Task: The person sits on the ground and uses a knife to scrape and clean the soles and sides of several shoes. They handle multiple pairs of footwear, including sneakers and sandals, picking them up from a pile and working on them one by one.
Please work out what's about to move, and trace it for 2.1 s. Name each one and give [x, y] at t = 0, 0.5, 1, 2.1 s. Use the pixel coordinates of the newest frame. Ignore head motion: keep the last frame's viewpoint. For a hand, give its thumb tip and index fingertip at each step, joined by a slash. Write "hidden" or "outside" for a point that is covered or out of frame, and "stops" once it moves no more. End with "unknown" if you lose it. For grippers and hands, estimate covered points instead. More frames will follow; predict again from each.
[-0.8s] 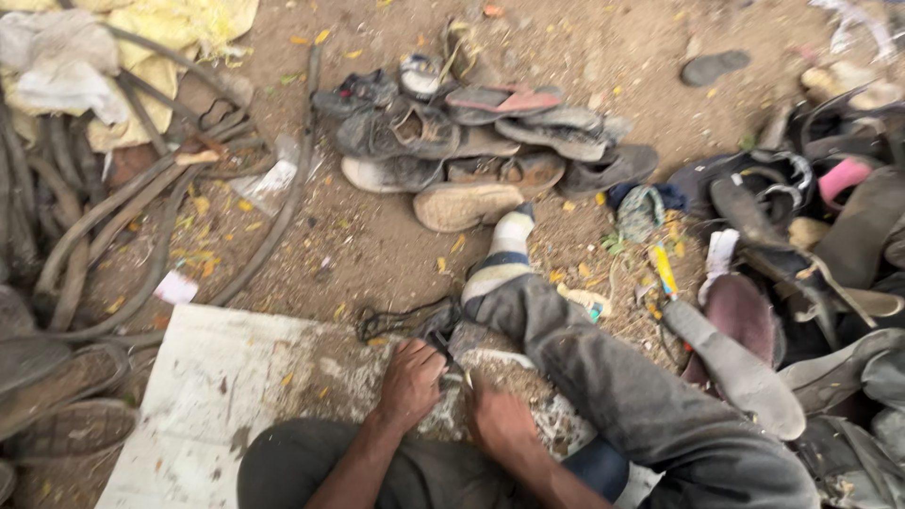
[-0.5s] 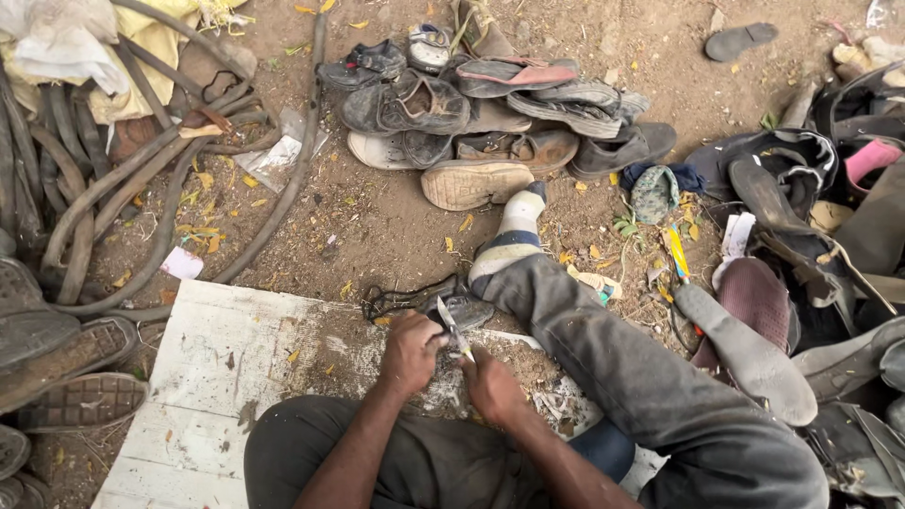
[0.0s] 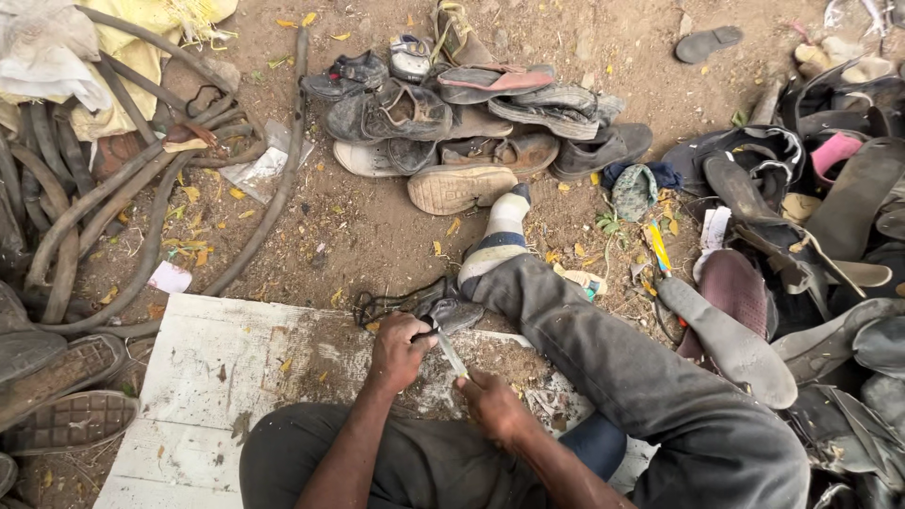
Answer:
small knife: [454, 358] [429, 426] [506, 386] [493, 397]
small black shoe: [447, 318] [455, 327] [470, 317] [490, 326]
left hand: [439, 337]/[431, 332] [445, 350]/[447, 341] [470, 337]/[460, 344] [485, 345]/[485, 349]
right hand: [462, 374]/[463, 391] [431, 446]/[441, 444] [507, 399]/[506, 394] [488, 415]/[494, 416]

